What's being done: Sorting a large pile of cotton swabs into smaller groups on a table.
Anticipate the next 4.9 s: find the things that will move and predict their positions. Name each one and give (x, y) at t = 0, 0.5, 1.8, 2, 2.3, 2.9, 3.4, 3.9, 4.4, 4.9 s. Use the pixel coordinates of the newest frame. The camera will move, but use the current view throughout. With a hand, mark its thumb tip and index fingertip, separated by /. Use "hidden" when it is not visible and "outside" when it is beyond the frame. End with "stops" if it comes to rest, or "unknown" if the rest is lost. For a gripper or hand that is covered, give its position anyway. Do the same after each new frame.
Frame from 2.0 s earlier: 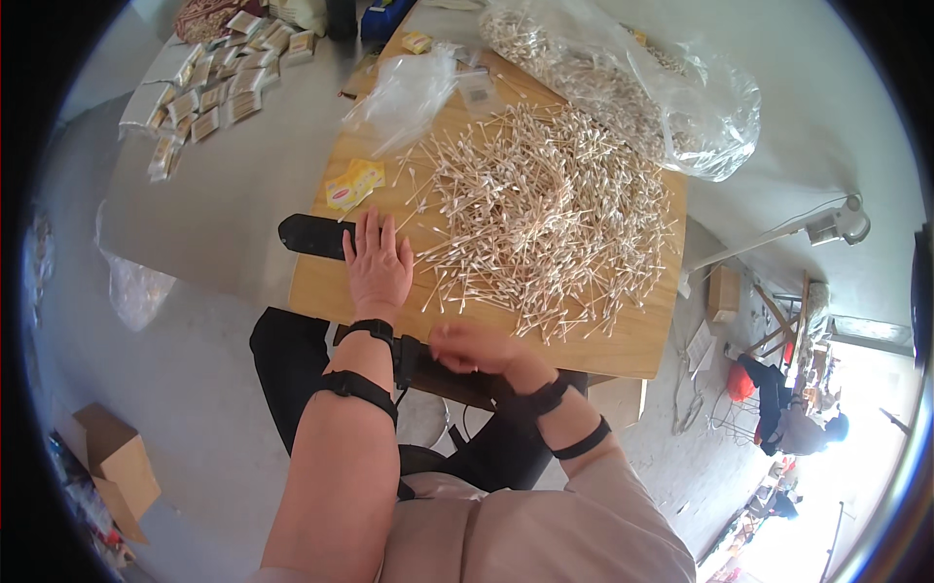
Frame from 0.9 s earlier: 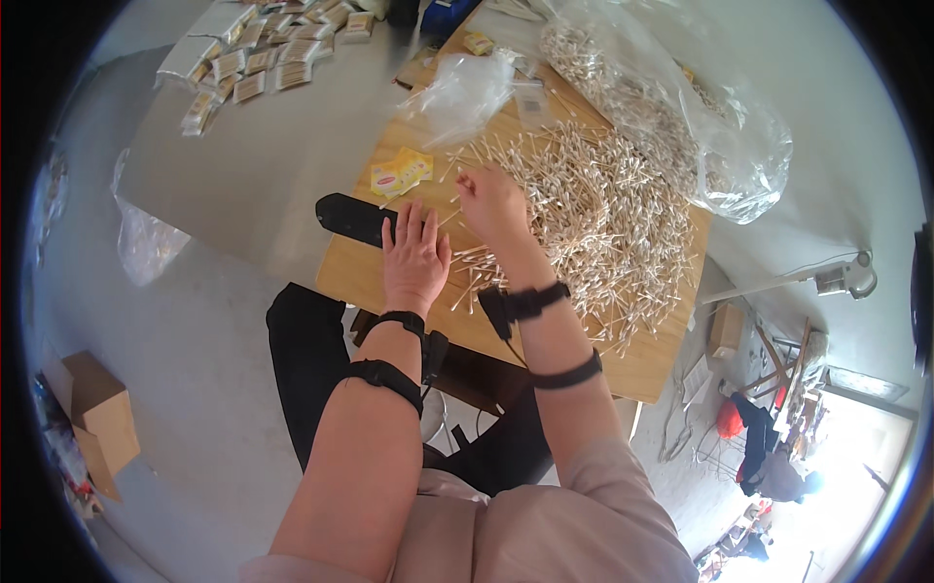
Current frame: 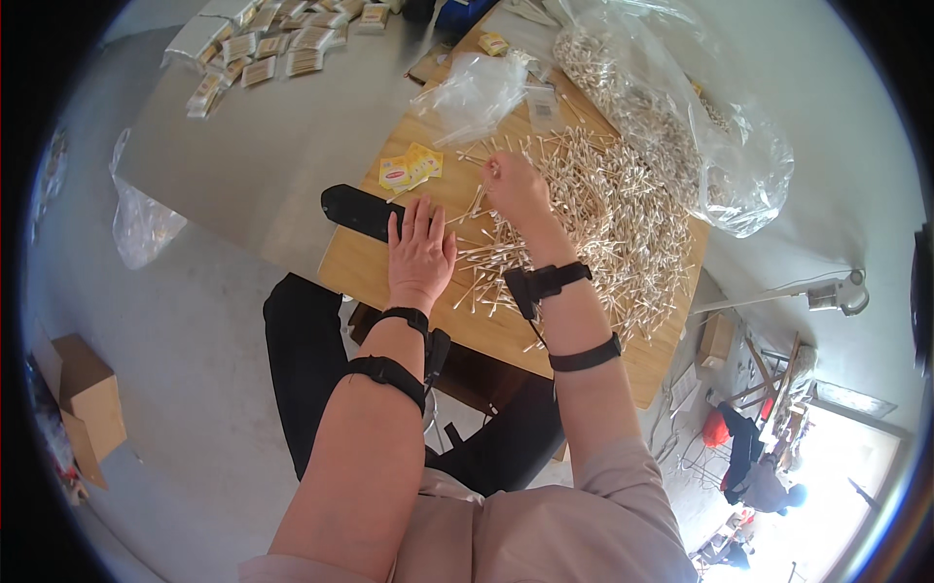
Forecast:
small bunch of cotton swabs: (487, 163) (473, 185) (469, 161) (486, 155) (540, 166) (514, 300) hidden hidden hidden hidden
small bunch of cotton swabs: hidden hidden hidden hidden hidden hidden hidden hidden (599, 234) (497, 210)
right hand: (493, 164)/(500, 158) (470, 197)/(481, 195) (476, 186)/(477, 179) (484, 174)/(484, 168) (538, 168)/(539, 158) (522, 296)/(509, 308) (454, 356)/(459, 347) (562, 218)/(566, 215) (621, 229)/(611, 232) (499, 221)/(503, 216)

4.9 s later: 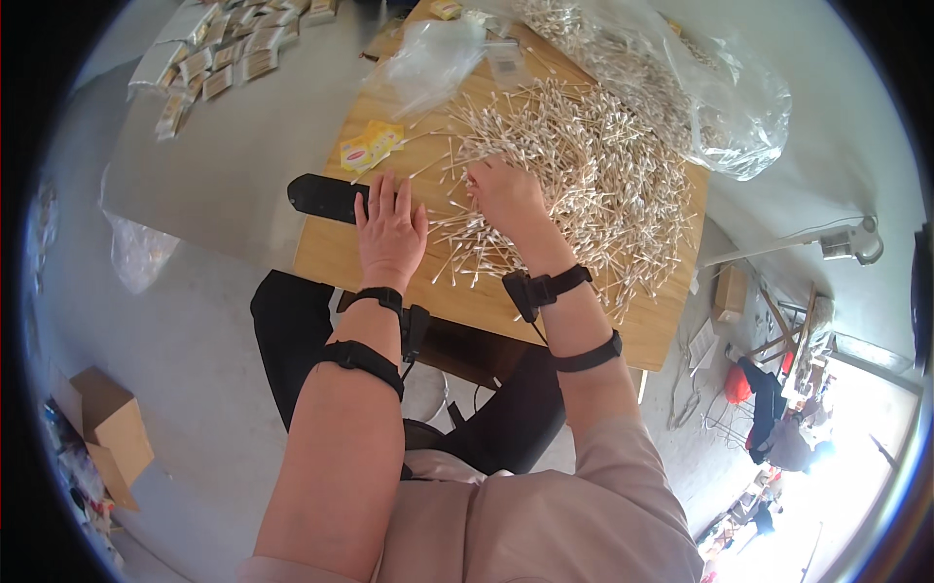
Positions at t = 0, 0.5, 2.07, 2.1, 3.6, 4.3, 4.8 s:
small bunch of cotton swabs: (470, 175) (578, 223) (495, 178) (495, 176) (508, 268) hidden hidden
right hand: (473, 185)/(477, 180) (591, 201)/(582, 198) (494, 195)/(502, 194) (493, 193)/(501, 193) (508, 261)/(501, 258) (441, 363)/(442, 344) (530, 211)/(534, 206)

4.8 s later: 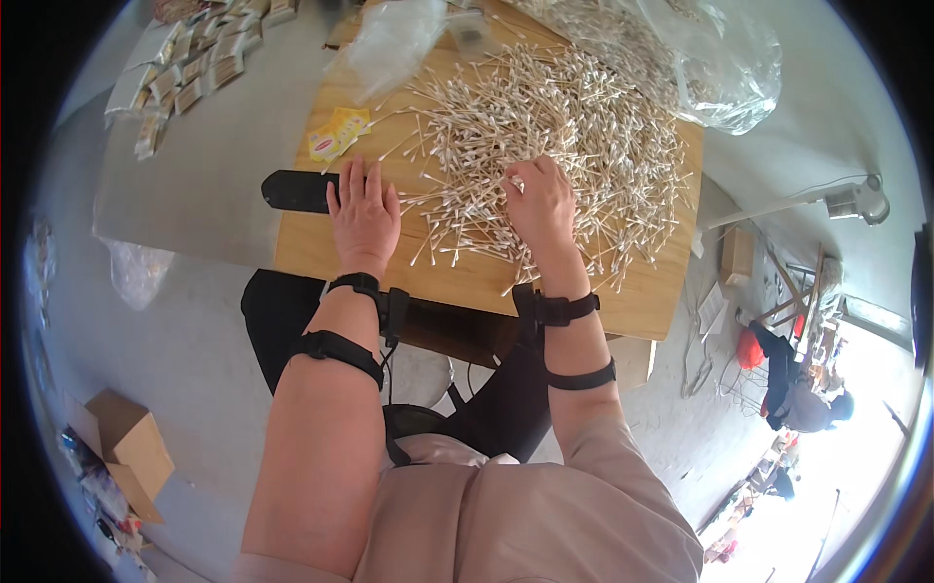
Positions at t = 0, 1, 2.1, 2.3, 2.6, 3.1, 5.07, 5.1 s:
small bunch of cotton swabs: (517, 181) (543, 178) (548, 200) (557, 214) (481, 170) (553, 214) (477, 176) (480, 178)
right hand: (509, 182)/(513, 176) (551, 166)/(552, 162) (543, 199)/(543, 201) (563, 204)/(570, 204) (487, 174)/(487, 168) (541, 199)/(535, 205) (485, 182)/(482, 182) (488, 183)/(483, 182)

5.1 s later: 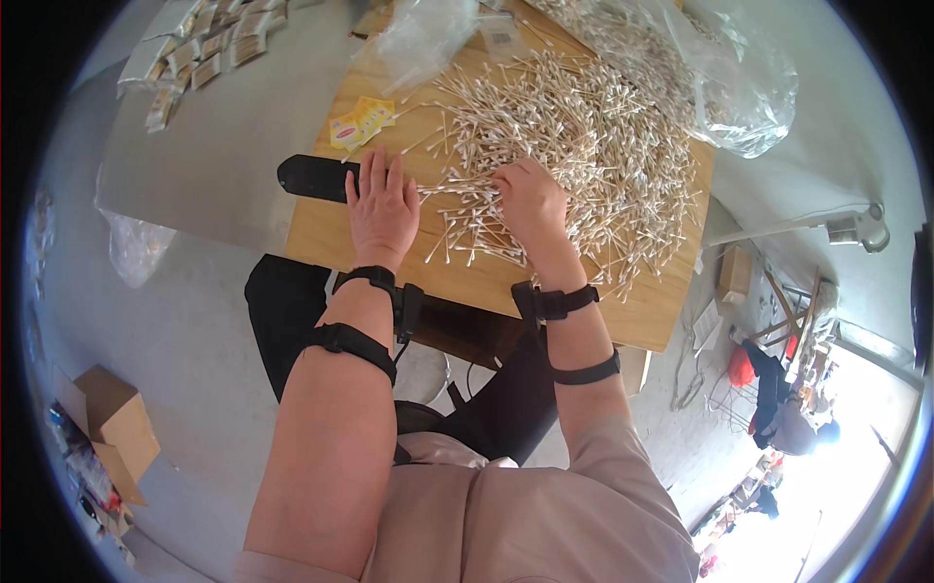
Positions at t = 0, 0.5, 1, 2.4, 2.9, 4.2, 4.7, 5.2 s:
small bunch of cotton swabs: (499, 179) (446, 330) hidden hidden hidden hidden hidden hidden
small bunch of cotton swabs: hidden hidden hidden (593, 248) (556, 203) hidden hidden hidden
right hand: (506, 185)/(501, 184) (450, 332)/(451, 329) (554, 246)/(556, 243) (602, 246)/(605, 234) (558, 209)/(560, 200) (457, 334)/(463, 331) (516, 263)/(521, 260) (535, 270)/(529, 263)

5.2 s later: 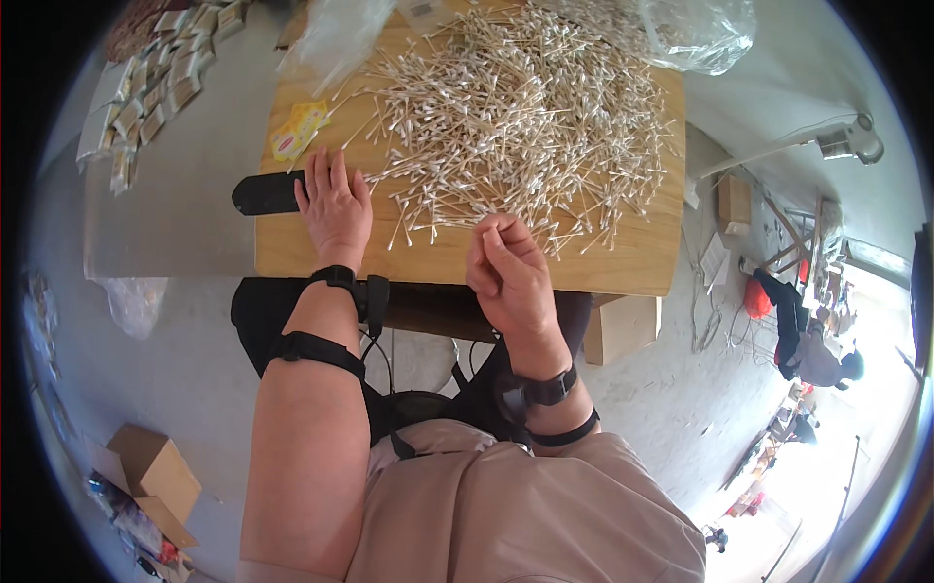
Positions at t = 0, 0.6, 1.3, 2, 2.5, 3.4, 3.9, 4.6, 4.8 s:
wooden cotton swab: (489, 227) (451, 269) hidden hidden hidden hidden hidden hidden hidden
wooden cotton swab: hidden hidden hidden (566, 194) (491, 284) hidden hidden hidden hidden
small bunch of cotton swabs: hidden hidden hidden hidden hidden (593, 160) (567, 187) (524, 244) (507, 255)
right hand: (492, 236)/(483, 229) (447, 268)/(436, 281) (533, 193)/(540, 189) (563, 195)/(566, 191) (519, 278)/(519, 272) (592, 158)/(590, 159) (580, 172)/(582, 159) (536, 231)/(533, 214) (512, 248)/(517, 224)

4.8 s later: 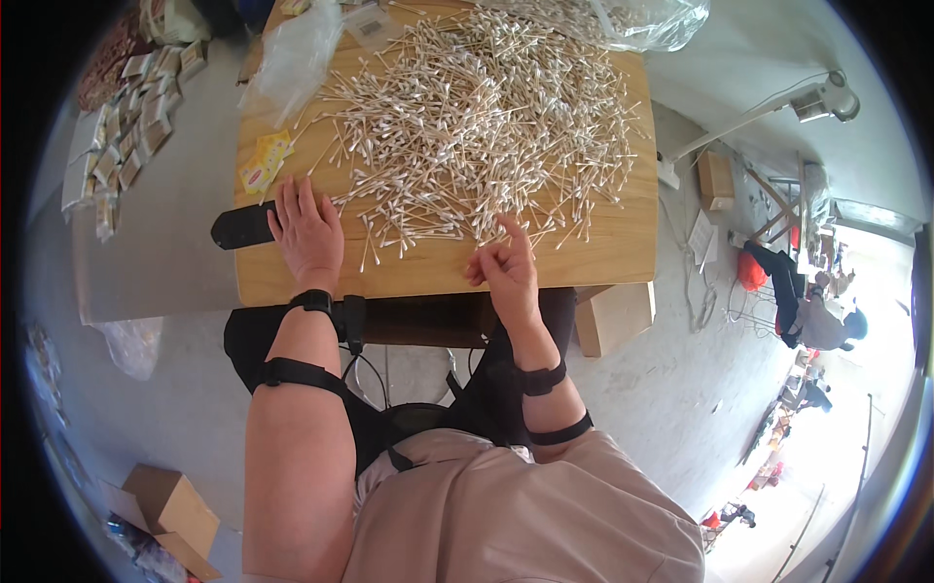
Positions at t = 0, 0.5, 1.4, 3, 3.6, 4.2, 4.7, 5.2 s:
wooden cotton swab: hidden hidden hidden hidden hidden (531, 151) (637, 339) hidden
right hand: (484, 251)/(487, 227) (429, 317)/(427, 315) (422, 144)/(415, 91) (517, 116)/(503, 103) (477, 142)/(479, 139) (523, 158)/(528, 151) (608, 334)/(610, 337) (614, 253)/(618, 250)

